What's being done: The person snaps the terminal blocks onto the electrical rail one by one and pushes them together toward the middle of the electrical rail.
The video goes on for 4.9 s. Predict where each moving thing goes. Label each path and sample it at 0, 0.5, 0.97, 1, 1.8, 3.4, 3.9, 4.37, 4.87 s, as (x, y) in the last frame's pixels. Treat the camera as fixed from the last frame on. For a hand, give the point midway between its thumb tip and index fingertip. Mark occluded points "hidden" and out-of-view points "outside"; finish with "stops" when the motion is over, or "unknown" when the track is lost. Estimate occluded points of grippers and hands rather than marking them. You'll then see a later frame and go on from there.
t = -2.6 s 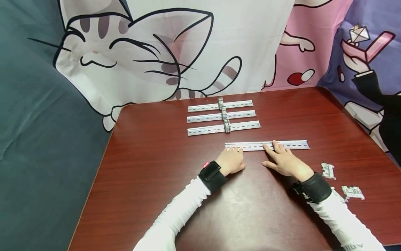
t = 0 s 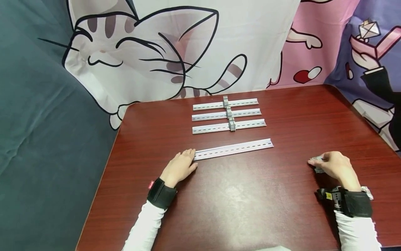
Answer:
gray terminal block: (320, 164) (268, 156) (217, 152) (213, 153) (197, 152) stops
right hand: (308, 164) (263, 153) (214, 152) (211, 152) (195, 157) (243, 150) (315, 166) unknown

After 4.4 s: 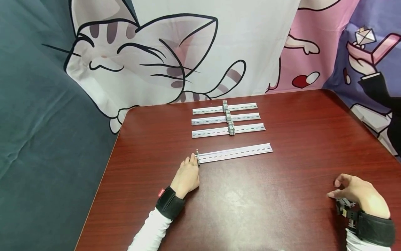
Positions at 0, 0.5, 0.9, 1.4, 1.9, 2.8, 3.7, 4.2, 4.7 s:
gray terminal block: (339, 197) (338, 195) (307, 178) (269, 158) (239, 155) (219, 153) (212, 156) (207, 156) (205, 155)

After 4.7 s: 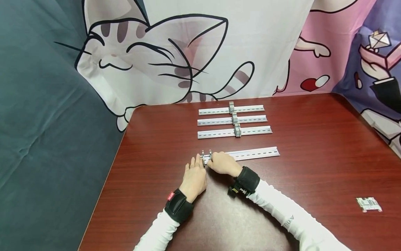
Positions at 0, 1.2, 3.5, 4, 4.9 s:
gray terminal block: (369, 204) (369, 204) hidden (298, 157) (264, 151)

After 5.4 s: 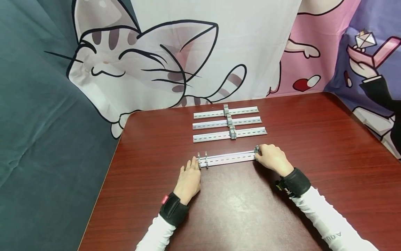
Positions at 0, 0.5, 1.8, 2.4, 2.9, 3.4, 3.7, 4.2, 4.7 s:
gray terminal block: (207, 160) (207, 160) (207, 160) (207, 160) (207, 160) (207, 160) (206, 158) (209, 158) (222, 155)
gray terminal block: (257, 151) (256, 151) (249, 153) (242, 153) stops
right hand: (256, 156) (255, 157) (249, 157) (240, 159) (238, 158) (215, 159) (203, 162) (206, 162) (219, 161)

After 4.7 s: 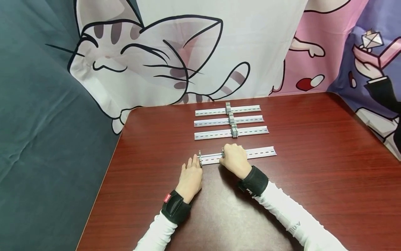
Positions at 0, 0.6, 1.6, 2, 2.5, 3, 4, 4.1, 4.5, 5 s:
gray terminal block: (200, 158) (200, 158) (200, 158) (200, 158) (200, 157) (202, 156) (228, 153) (230, 153) (234, 152) (237, 152)
gray terminal block: (223, 153) (234, 152) (239, 152) (239, 152) (239, 154) (239, 154) hidden hidden hidden hidden
right hand: (221, 160) (233, 156) (237, 157) (230, 155) (196, 162) (196, 161) (225, 159) (227, 158) (232, 158) (235, 158)

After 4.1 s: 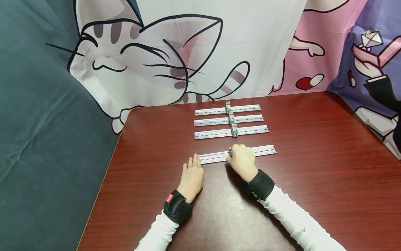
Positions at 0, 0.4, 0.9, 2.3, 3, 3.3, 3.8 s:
slotted metal rail: (237, 154) (237, 154) (237, 154) (235, 154) (236, 147) stops
gray terminal block: (230, 152) (234, 152) (237, 152) (238, 152) (237, 145) stops
gray terminal block: hidden hidden hidden (240, 152) (239, 145) stops
gray terminal block: hidden hidden hidden (242, 152) (241, 144) stops
left hand: (194, 167) (194, 167) (195, 168) (207, 167) unknown
right hand: (228, 158) (233, 157) (235, 157) (248, 160) (247, 153) stops

